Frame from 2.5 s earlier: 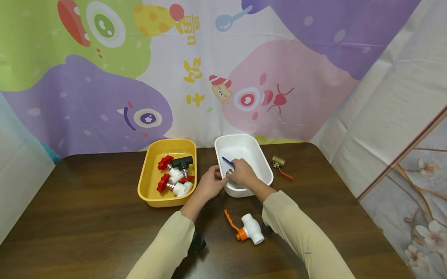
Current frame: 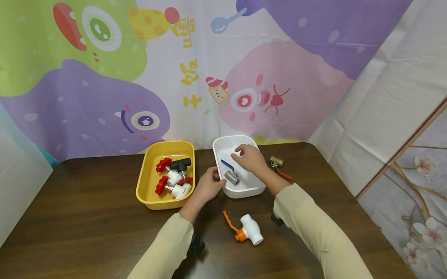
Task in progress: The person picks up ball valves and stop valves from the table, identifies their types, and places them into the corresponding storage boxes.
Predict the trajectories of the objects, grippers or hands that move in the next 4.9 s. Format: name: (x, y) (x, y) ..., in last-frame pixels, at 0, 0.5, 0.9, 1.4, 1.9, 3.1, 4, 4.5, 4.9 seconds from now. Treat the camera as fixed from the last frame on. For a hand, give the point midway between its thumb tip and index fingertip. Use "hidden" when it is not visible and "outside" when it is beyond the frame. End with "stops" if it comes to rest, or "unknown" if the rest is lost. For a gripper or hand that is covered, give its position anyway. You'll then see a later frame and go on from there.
right hand: (231, 152) (241, 148) (252, 147) (264, 149) (269, 151) (271, 159) stops

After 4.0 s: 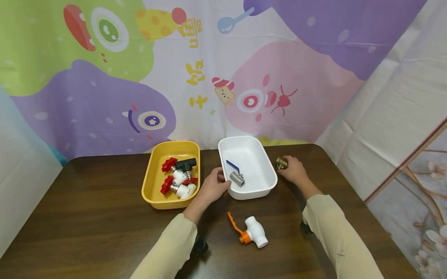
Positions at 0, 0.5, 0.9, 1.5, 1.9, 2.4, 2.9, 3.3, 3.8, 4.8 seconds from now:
brass ball valve with red handle: (281, 164) (281, 164) (281, 164) (283, 161) (283, 158) (279, 153) (275, 148) (271, 146) (268, 146) (258, 149)
right hand: (276, 162) (277, 163) (276, 164) (277, 161) (276, 157) (273, 151) (268, 148) (265, 146) (262, 146) (252, 149)

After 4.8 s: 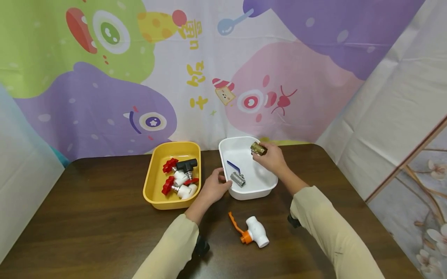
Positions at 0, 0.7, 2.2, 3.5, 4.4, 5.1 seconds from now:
brass ball valve with red handle: (258, 149) (252, 152) (247, 155) (244, 157) stops
right hand: (252, 149) (247, 152) (242, 155) (240, 158) stops

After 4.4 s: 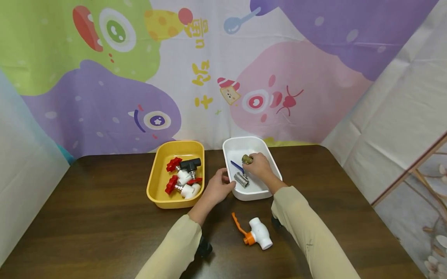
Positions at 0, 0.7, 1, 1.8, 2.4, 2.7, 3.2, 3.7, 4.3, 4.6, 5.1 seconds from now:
right hand: (244, 160) (245, 160) (245, 160) (246, 159) (247, 160) (248, 160) (251, 165) (249, 172) (245, 187) (244, 196) (243, 213)

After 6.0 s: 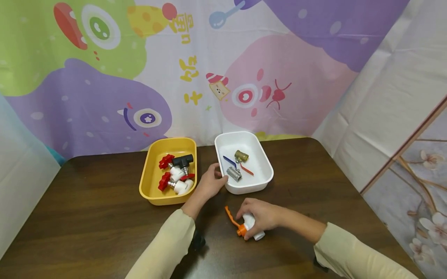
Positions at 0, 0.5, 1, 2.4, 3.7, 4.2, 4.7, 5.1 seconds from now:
white plastic ball valve with orange handle: (249, 225) (248, 225) (247, 224) (255, 183) (254, 167) (252, 163) (249, 160) (248, 161)
right hand: (238, 225) (240, 227) (240, 225) (246, 186) (246, 170) (244, 166) (241, 163) (240, 163)

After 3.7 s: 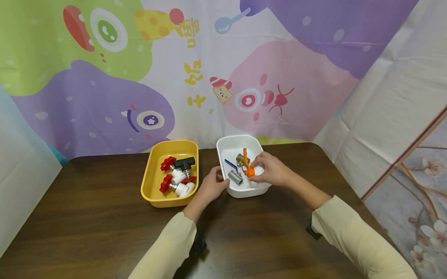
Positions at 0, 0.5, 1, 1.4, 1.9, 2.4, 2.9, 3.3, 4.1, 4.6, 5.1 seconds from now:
white plastic ball valve with orange handle: (256, 170) (254, 166) (251, 163) (249, 164) (248, 164) (248, 164) (249, 166) (249, 166) (249, 167) (250, 170) (248, 173)
right hand: (247, 173) (246, 169) (243, 167) (241, 166) (240, 165) (240, 166) (242, 168) (242, 168) (242, 168) (242, 172) (241, 174)

